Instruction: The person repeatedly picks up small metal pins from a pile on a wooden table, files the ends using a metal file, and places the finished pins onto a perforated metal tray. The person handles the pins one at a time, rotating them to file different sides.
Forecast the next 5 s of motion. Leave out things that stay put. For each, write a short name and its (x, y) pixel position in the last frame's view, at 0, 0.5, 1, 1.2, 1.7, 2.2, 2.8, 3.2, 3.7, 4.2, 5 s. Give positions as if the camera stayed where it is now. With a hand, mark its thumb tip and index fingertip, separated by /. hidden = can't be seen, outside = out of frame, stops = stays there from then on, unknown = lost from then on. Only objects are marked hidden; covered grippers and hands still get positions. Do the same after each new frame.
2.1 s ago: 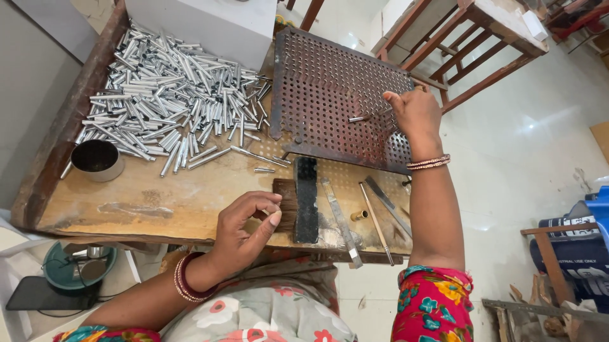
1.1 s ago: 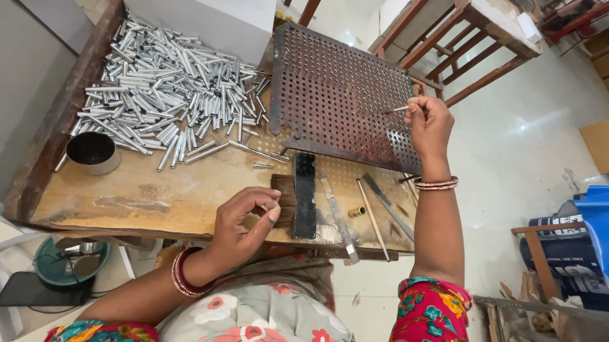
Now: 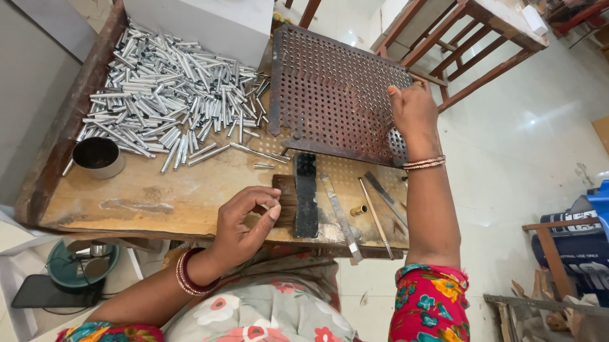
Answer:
small brass tube: (358, 210) (358, 210) (360, 211) (373, 219) (366, 202) (359, 187) (333, 226) stops
left hand: (275, 210)/(272, 206) (270, 193)/(267, 173) (284, 234)/(289, 173) (280, 221)/(270, 179) (258, 221)/(250, 195) (260, 173)/(256, 162) (281, 226)/(286, 170) (285, 227)/(270, 176) (255, 211)/(240, 178) (274, 234)/(268, 218) (305, 237)/(297, 235)
right hand: (388, 89)/(401, 105) (392, 153)/(409, 140) (351, 214)/(359, 203) (364, 218)/(371, 210) (346, 206)/(345, 202) (347, 186)/(354, 179) (324, 223)/(334, 198) (352, 235)/(321, 183) (284, 222)/(283, 215) (281, 220)/(284, 216) (307, 239)/(315, 225)

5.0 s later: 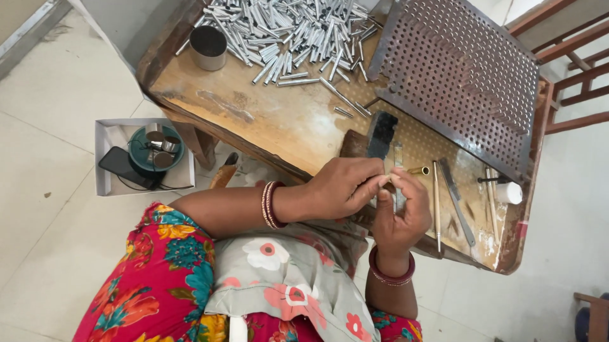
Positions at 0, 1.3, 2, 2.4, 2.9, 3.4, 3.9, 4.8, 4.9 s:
small brass tube: (418, 171) hidden (439, 168) (436, 168) (442, 168) (431, 166) (426, 170) stops
tuft of brown bristles: (389, 180) hidden hidden hidden hidden hidden (444, 176) (401, 180) (400, 187)
left hand: (384, 182)/(375, 179) (425, 181)/(456, 139) (385, 131)/(374, 123) (362, 121)/(357, 119) (357, 125)/(353, 121) (359, 127)/(354, 122) (389, 162)/(389, 147) (393, 172)/(390, 179) (392, 179)/(384, 182)
right hand: (382, 187)/(392, 179) (421, 183)/(458, 157) (414, 163)/(424, 166) (411, 168)/(424, 172) (415, 168)/(430, 170) (429, 162)/(436, 158) (463, 180)/(457, 180) (443, 218)/(442, 214) (394, 212)/(421, 196)

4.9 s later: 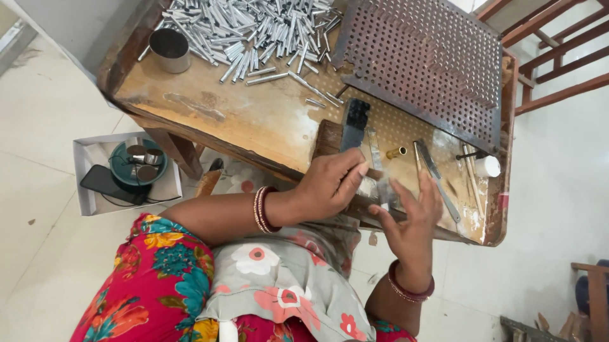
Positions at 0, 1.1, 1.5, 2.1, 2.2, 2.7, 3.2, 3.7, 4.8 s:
short silver ferrule: (315, 103) (347, 167) (362, 198) (362, 187) (362, 188) (359, 187) (363, 195) (356, 175) (346, 155)
thin wooden stick: (419, 163) (419, 163) (419, 163) (419, 163) (419, 163) (419, 163) (419, 163) (419, 163) (412, 218)
tuft of brown bristles: (374, 174) (387, 186) (375, 192) (377, 194) (377, 194) (378, 196) hidden hidden hidden
left hand: (365, 167)/(359, 171) (327, 124)/(336, 111) (357, 206)/(360, 198) (357, 190)/(361, 178) (357, 190)/(360, 179) (355, 191)/(360, 183) (362, 198)/(362, 193) (356, 186)/(358, 182) (350, 163)/(343, 166)
right hand: (373, 200)/(396, 182) (396, 190)/(393, 188) (392, 193)/(390, 186) (386, 197)/(383, 190) (383, 197)/(382, 191) (349, 224)/(390, 176) (368, 245)/(400, 188) (390, 185)/(392, 179) (392, 196)/(400, 194)

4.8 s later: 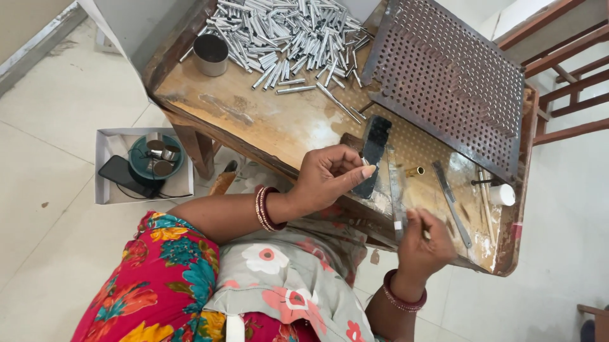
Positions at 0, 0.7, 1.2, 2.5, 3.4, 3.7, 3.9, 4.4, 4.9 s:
short silver ferrule: (366, 164) (378, 212) (368, 213) (400, 250) (466, 106) stops
thin wooden stick: (425, 233) (430, 190) stops
tuft of brown bristles: hidden hidden hidden (399, 241) (460, 91) stops
left hand: (367, 173)/(360, 175) (376, 200)/(377, 199) (369, 195)/(363, 199) (359, 251)/(358, 242) (352, 148)/(356, 126) (339, 179)/(360, 148) (370, 193)/(373, 129) (334, 149)/(331, 119) (341, 173)/(340, 165)
right hand: (405, 210)/(413, 209) (376, 223)/(379, 213) (367, 225)/(372, 218) (402, 256)/(405, 249) (475, 125)/(481, 109) (372, 185)/(378, 175) (368, 183)/(375, 177) (343, 167)/(347, 162) (351, 166)/(355, 167)

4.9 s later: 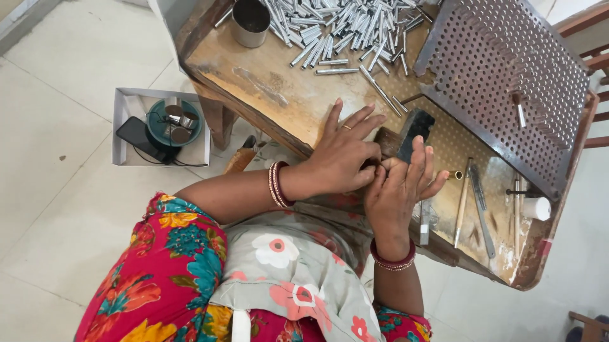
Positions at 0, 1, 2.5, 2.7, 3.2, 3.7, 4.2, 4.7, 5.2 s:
small brass tube: (455, 175) (455, 175) (468, 174) (458, 178) (465, 182) (469, 182) (468, 180) (460, 185) (471, 187)
tuft of brown bristles: hidden (434, 214) hidden hidden hidden hidden hidden hidden (448, 209)
left hand: (370, 172)/(370, 162) (410, 188)/(398, 190) (472, 166)/(521, 116) (439, 149)/(423, 146) (406, 126)/(400, 119) (398, 127)/(393, 120) (397, 129)/(392, 122) (393, 136)/(388, 130) (445, 202)/(439, 199)
right hand: (380, 166)/(385, 166) (432, 212)/(431, 202) (451, 173)/(465, 165) (436, 176)/(448, 181) (443, 174)/(454, 178) (442, 172)/(449, 175) (438, 174)/(449, 181) (455, 176)/(459, 176) (465, 223)/(456, 215)

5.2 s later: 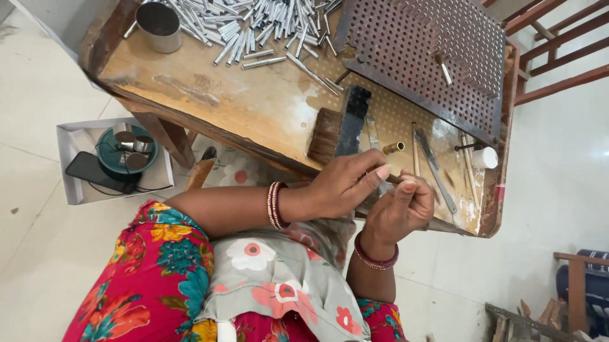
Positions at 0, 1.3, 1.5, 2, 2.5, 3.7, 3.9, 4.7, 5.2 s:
thin wooden stick: (416, 158) (416, 158) (416, 158) (416, 158) (416, 158) (416, 158) (416, 158) (375, 198) (363, 192)
short silver ferrule: hidden hidden hidden (370, 201) (367, 182) (366, 189) (367, 190) (346, 140) (348, 146)
tuft of brown bristles: (393, 179) (404, 179) (405, 178) (379, 190) (380, 187) hidden hidden hidden hidden
left hand: (385, 172)/(382, 170) (305, 45)/(304, 39) (292, 40)/(294, 26) (366, 199)/(366, 199) (355, 182)/(364, 171) (363, 192)/(364, 182) (364, 193)/(365, 184) (344, 148)/(347, 149) (349, 154)/(345, 159)
right hand: (411, 188)/(405, 183) (413, 182)/(413, 179) (416, 181)/(415, 178) (397, 188)/(395, 183) (393, 189)/(388, 183) (363, 242)/(391, 176) (367, 237)/(393, 180) (385, 204)/(394, 205) (375, 198)/(383, 196)

